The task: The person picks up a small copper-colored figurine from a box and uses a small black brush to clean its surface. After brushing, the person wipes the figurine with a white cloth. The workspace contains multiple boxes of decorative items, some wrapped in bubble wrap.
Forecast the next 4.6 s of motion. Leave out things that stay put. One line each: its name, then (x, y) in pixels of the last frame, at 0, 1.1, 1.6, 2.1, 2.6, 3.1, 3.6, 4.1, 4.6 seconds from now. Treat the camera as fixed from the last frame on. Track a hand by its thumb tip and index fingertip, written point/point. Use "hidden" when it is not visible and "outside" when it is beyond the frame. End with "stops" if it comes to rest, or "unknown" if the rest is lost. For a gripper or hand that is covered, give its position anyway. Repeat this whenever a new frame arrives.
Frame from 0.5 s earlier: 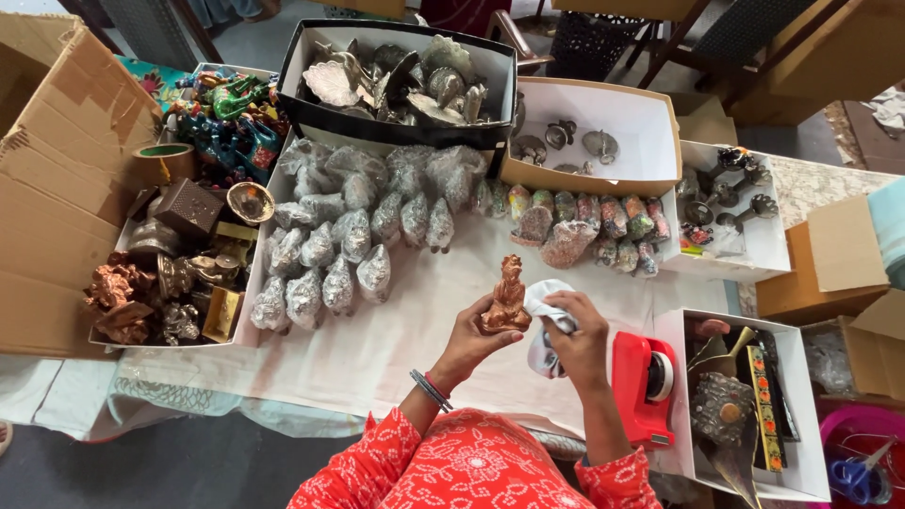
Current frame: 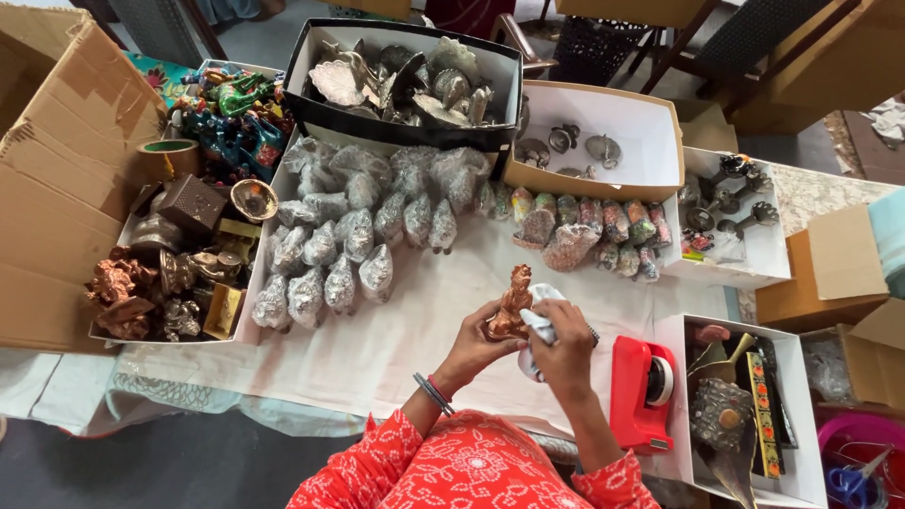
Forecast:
white cloth: (539, 324) (524, 313) (539, 326) (533, 306) (535, 326) (548, 324) (525, 302) (517, 302) (532, 312)
left hand: (522, 343)/(520, 299) (509, 337)/(504, 294) (510, 333)/(501, 292) (514, 344)/(515, 305) (514, 338)/(510, 303) (509, 343)/(508, 304) (515, 345)/(503, 296) stops
right hand: (529, 327)/(533, 309) (511, 333)/(509, 312) (540, 333)/(534, 312) (522, 308)/(524, 287) (539, 324)/(542, 306) (548, 329)/(546, 307) (517, 332)/(513, 303) (510, 327)/(510, 301) (532, 330)/(525, 304)

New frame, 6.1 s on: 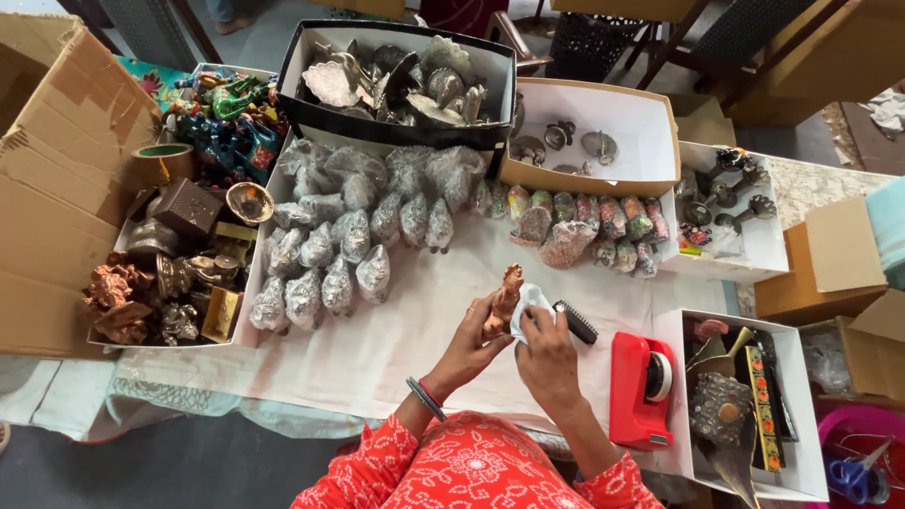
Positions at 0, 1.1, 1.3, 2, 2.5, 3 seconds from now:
small copper figurine: (503, 303) (485, 306) (500, 315) (498, 322) (492, 314) (493, 310)
white cloth: (527, 310) (519, 324) (566, 349) (596, 358) (586, 379) (586, 379)
left hand: (512, 336)/(506, 290) (485, 332)/(488, 307) (497, 337)/(501, 321) (497, 341)/(500, 325) (486, 331)/(490, 316) (487, 327)/(494, 317)
right hand: (523, 342)/(520, 316) (504, 366)/(499, 329) (558, 384)/(550, 360) (574, 386)/(586, 355) (492, 334)/(496, 318) (490, 329)/(496, 317)

